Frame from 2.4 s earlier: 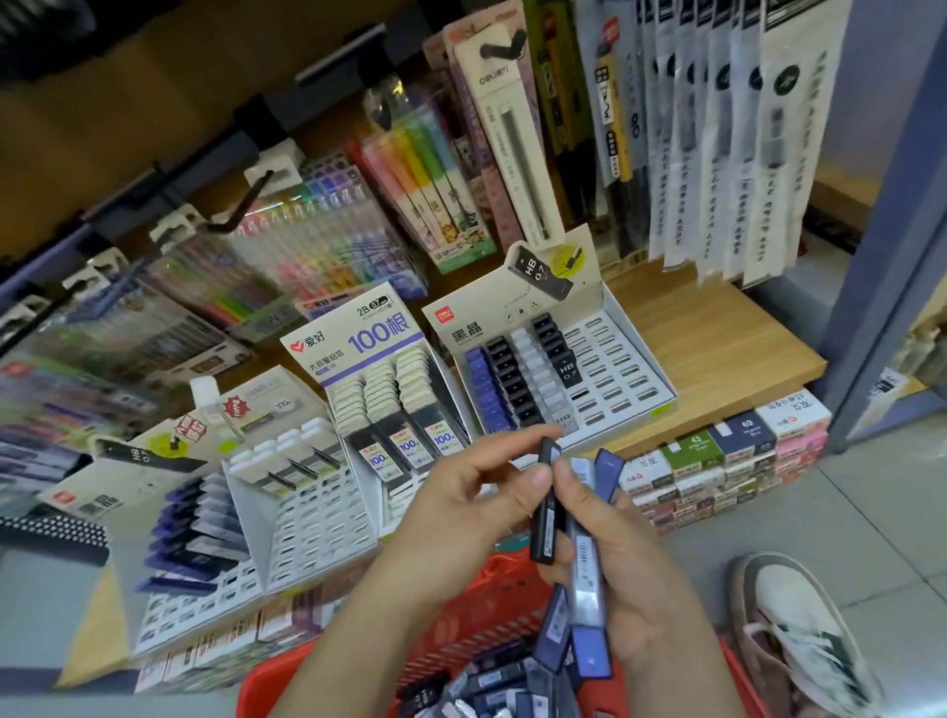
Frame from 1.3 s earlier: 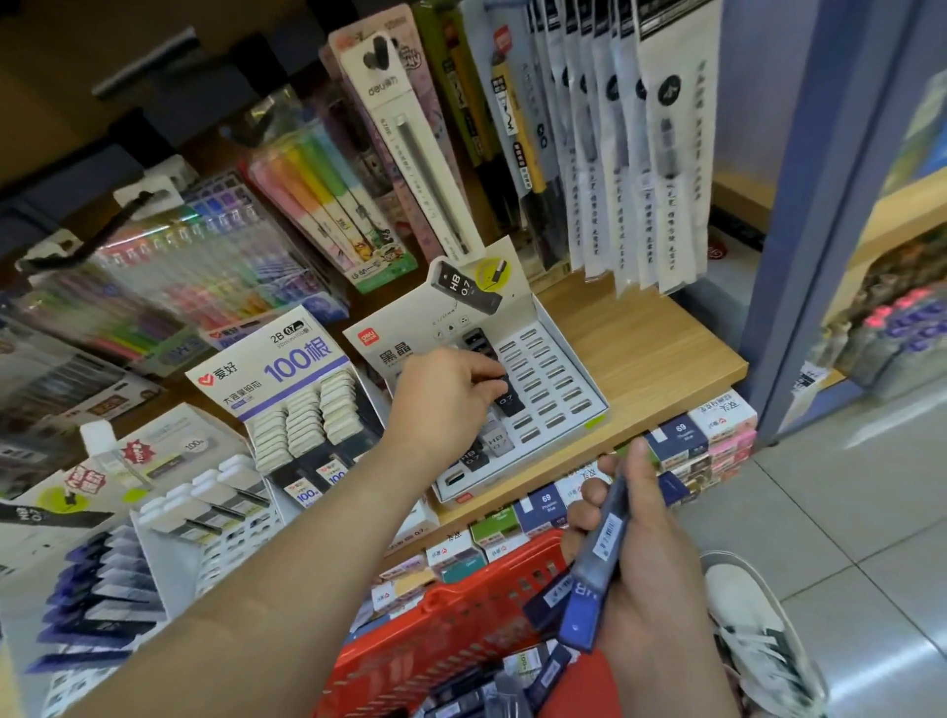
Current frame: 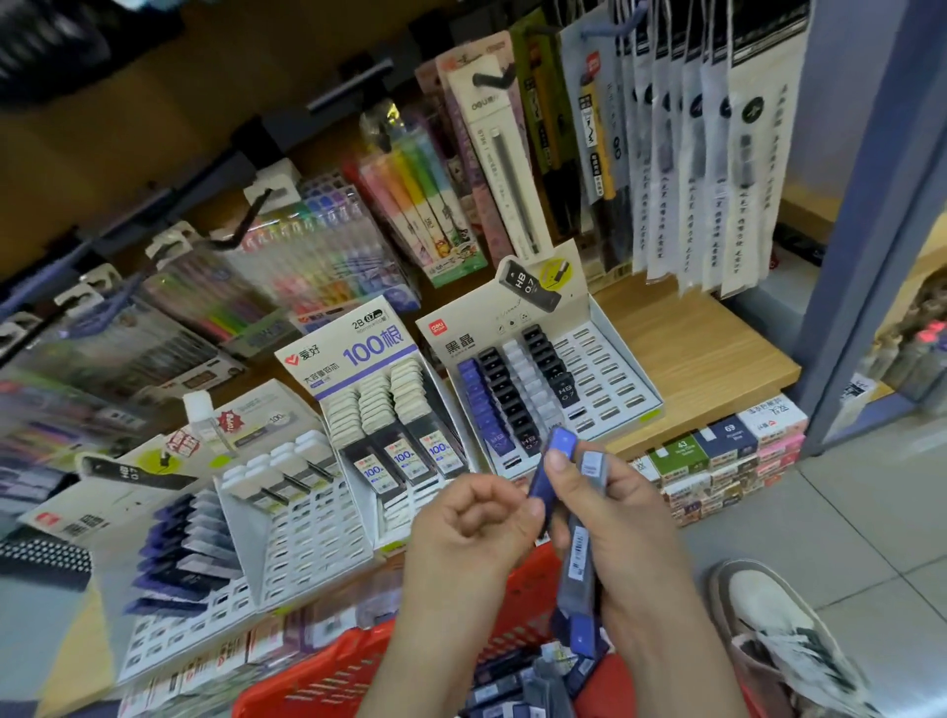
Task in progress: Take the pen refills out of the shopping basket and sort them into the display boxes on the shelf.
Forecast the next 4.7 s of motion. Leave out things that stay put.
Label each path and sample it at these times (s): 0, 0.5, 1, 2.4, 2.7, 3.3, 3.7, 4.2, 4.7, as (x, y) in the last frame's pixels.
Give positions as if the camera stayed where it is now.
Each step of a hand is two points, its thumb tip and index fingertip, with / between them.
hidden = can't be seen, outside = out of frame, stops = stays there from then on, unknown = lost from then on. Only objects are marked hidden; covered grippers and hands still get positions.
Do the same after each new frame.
blue lead refill case: (549, 474) (464, 498) (494, 446) (496, 455) stops
blue lead refill case: (583, 629) (546, 631) (572, 525) (346, 570) (256, 577) (77, 654) (142, 630) (155, 618) (154, 621)
translucent slim lead refill case: (580, 536) (538, 565) (619, 535) (475, 600) (407, 671) (289, 708) (283, 655) (198, 661) (179, 646)
blue lead refill case: hidden hidden (560, 542) hidden hidden hidden (297, 688) (258, 717) outside
left hand: (556, 510)/(536, 500) (456, 472)/(455, 454) (489, 437)/(490, 421) (293, 591)/(274, 574) (218, 579)/(209, 544) (61, 649)/(57, 639) (125, 631)/(135, 617) (135, 620)/(136, 601) (135, 642)/(160, 621)
right hand: (546, 463)/(537, 471) (518, 459)/(498, 493) (625, 466)/(627, 480) (456, 505)/(448, 469) (313, 588)/(317, 573) (236, 697)/(255, 625) (248, 632)/(239, 610) (162, 640)/(164, 659) (164, 607)/(153, 660)

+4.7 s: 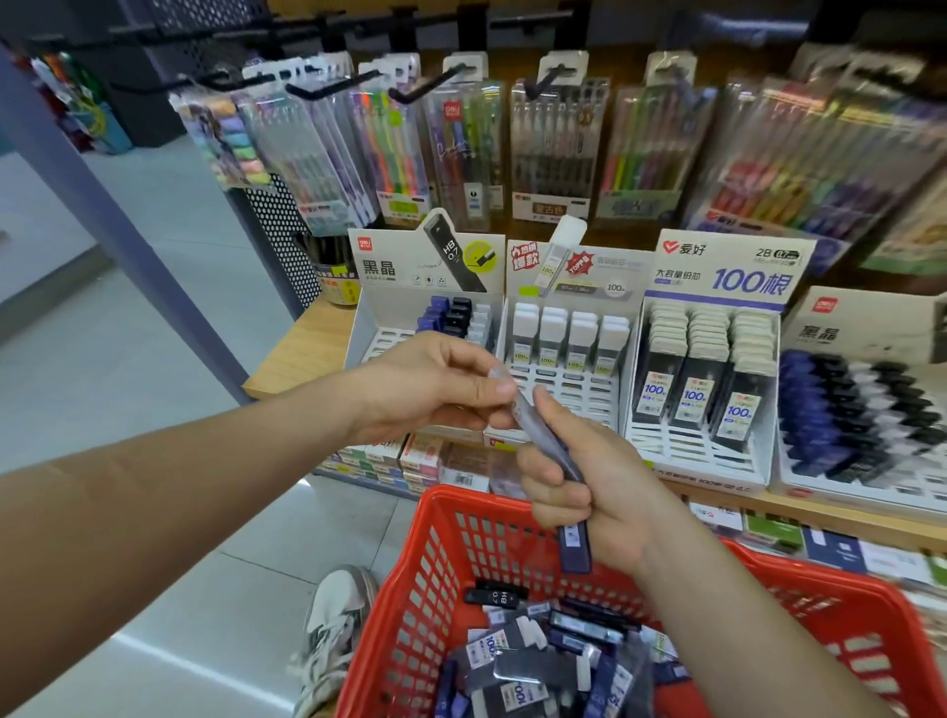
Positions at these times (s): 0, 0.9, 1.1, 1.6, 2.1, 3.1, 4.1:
translucent slim lead refill case: (536, 425) (393, 311) (431, 331) (465, 378) stops
blue lead refill case: (571, 530) (569, 467) (567, 439) (570, 447) (570, 429) (369, 300) (416, 315)
left hand: (514, 397)/(518, 393) (381, 270)/(402, 266) (420, 300)/(427, 293) (464, 368)/(470, 361) (467, 361)/(469, 366) (348, 276)/(364, 272) (406, 295)/(417, 293)
right hand: (536, 385)/(494, 419) (554, 458)/(542, 422) (560, 424)/(543, 422) (561, 434)/(545, 425) (563, 428)/(557, 420) (487, 435)/(471, 393) (484, 431)/(466, 399)

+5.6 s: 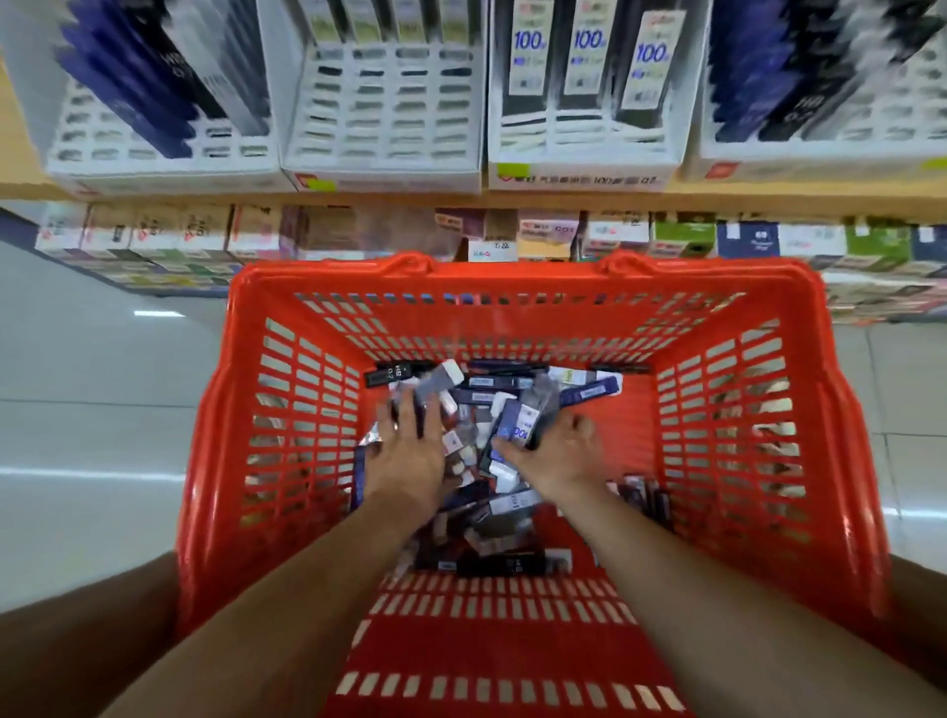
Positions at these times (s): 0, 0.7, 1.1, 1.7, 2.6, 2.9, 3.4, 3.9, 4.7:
wide white-capped 100-lead case: (432, 385) (418, 422) (430, 360) (451, 218) outside (607, 5) (626, 9) outside outside
wide white-capped 100-lead case: hidden hidden (457, 440) (604, 367) (748, 226) (808, 156) (893, 123) outside outside
wide white-capped 100-lead case: (521, 426) (520, 448) (500, 430) (591, 362) (614, 303) (635, 268) (704, 264) (742, 262) (668, 245)
wide white-capped 100-lead case: hidden hidden hidden hidden hidden hidden (706, 300) (695, 292) (678, 280)
blue lead refill case: hidden hidden hidden hidden (701, 234) (711, 247) (776, 240) (791, 211) (716, 270)
left hand: (468, 476)/(428, 391) (425, 437)/(421, 437) (448, 378)/(449, 383) (468, 226)/(471, 237) outside outside outside (769, 67)/(748, 50) outside
right hand: (495, 438)/(564, 413) (494, 430)/(504, 426) (451, 420)/(457, 394) (547, 316)/(530, 303) (626, 192)/(617, 208) (651, 213)/(651, 176) (723, 189)/(681, 170) (714, 165)/(671, 178) (700, 216)/(678, 180)

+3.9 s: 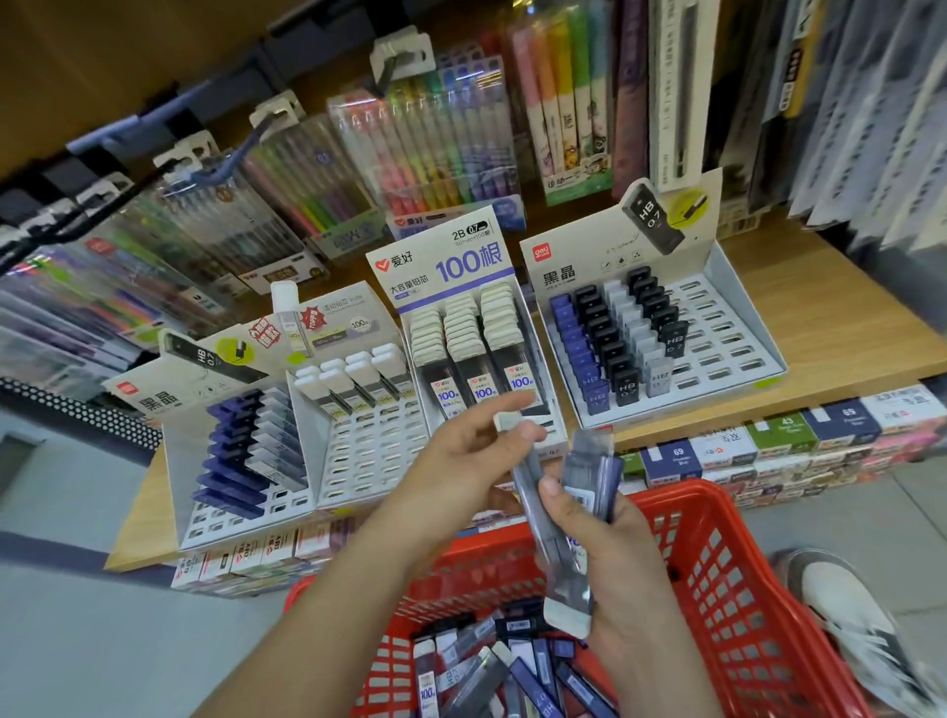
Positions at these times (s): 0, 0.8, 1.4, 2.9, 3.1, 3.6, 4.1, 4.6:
wide white-capped 100-lead case: (530, 486) (439, 406) (446, 408) stops
wide white-capped 100-lead case: (576, 545) (563, 514) (558, 507) (484, 463) (461, 405) (474, 397) (483, 396) (488, 406)
wide white-capped 100-lead case: (594, 548) (588, 534) (587, 533) (568, 496) (572, 522) (577, 508) (566, 492) (559, 476)
blue lead refill case: (607, 491) (612, 519) (616, 502) (587, 492) (597, 492) (603, 523) (597, 522) (606, 520)
left hand: (540, 427)/(543, 401) (409, 395)/(422, 386) (431, 395)/(439, 393) (434, 454)/(446, 432) (415, 387)/(424, 369) (443, 373)/(460, 367) (465, 359)/(467, 345) (515, 449)/(535, 489)
right hand: (532, 486)/(529, 483) (583, 482)/(560, 459) (568, 477)/(549, 452) (516, 476)/(527, 459) (546, 477)/(538, 459) (577, 485)/(558, 457) (567, 476)/(554, 459) (558, 474)/(579, 493)

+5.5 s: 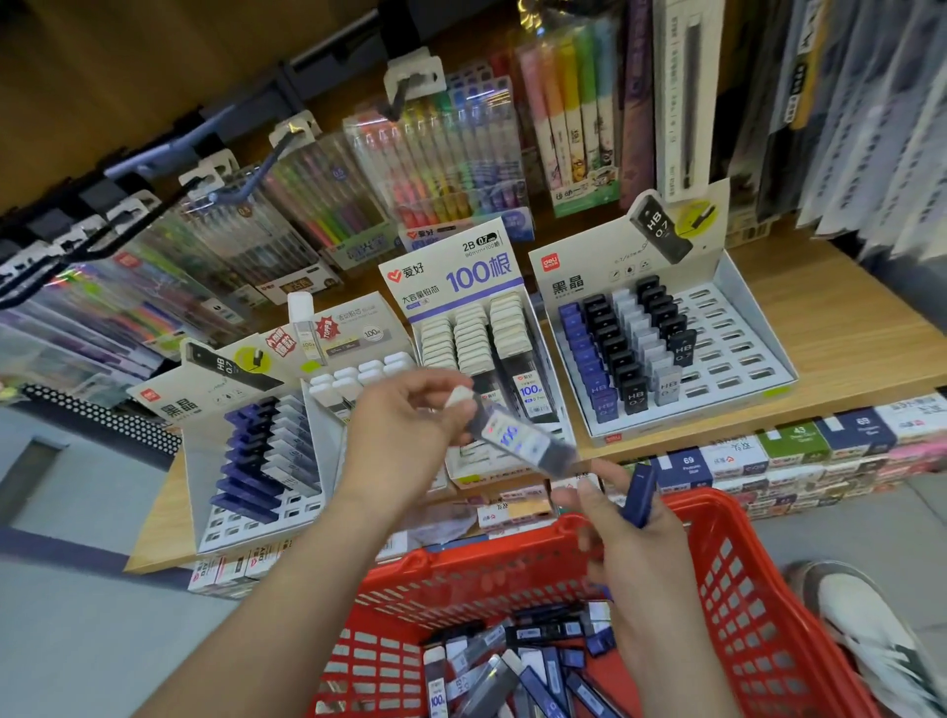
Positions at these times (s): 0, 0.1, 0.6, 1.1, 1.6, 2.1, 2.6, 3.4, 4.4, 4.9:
wide white-capped 100-lead case: (511, 432) (499, 390) (519, 396) (525, 397) (533, 397) stops
blue lead refill case: (636, 503) (643, 515) (625, 518) (616, 511) (607, 499) (554, 490) (261, 507) (176, 464) hidden hidden
left hand: (465, 402)/(471, 386) (465, 368)/(471, 355) (499, 367)/(511, 351) (518, 361)/(529, 349) (520, 362)/(522, 335) (511, 503)/(522, 509) (253, 477)/(262, 472) (195, 446)/(214, 434) (297, 515)/(324, 516) outside
right hand: (577, 482)/(581, 455) (596, 486)/(602, 460) (604, 494)/(593, 463) (605, 479)/(586, 448) (588, 478)/(579, 448) (556, 471)/(547, 477) (357, 520)/(328, 529) (308, 518)/(300, 484) (506, 622)/(511, 606) outside

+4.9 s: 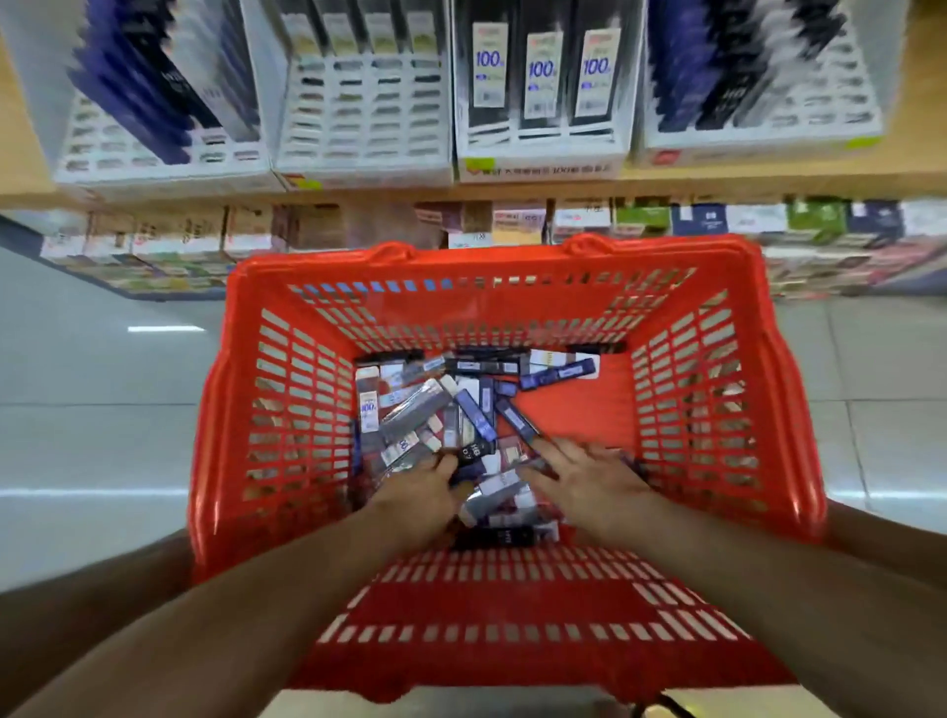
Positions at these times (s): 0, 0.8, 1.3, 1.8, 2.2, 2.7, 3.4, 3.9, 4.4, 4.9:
translucent slim lead refill case: hidden hidden (428, 377) (449, 353) (402, 266) (424, 126) (388, 3) outside outside (180, 91)
bunch of blue and grey refill cases: hidden hidden (548, 418) (500, 379) (525, 310) (535, 205) (547, 145) (438, 33) (324, 101) (346, 126)
left hand: (457, 517)/(470, 478) (441, 458)/(454, 409) (449, 376)/(449, 389) (469, 323)/(481, 341) (438, 259)/(444, 234) (422, 136)/(440, 63) outside outside outside (138, 51)/(162, 42)
right hand: (570, 506)/(516, 456) (546, 454)/(526, 421) (520, 399)/(517, 402) (467, 358)/(459, 370) (477, 287)/(494, 293) (482, 161)/(497, 165) (531, 89)/(514, 73) outside (262, 61)/(270, 93) (309, 104)/(289, 113)

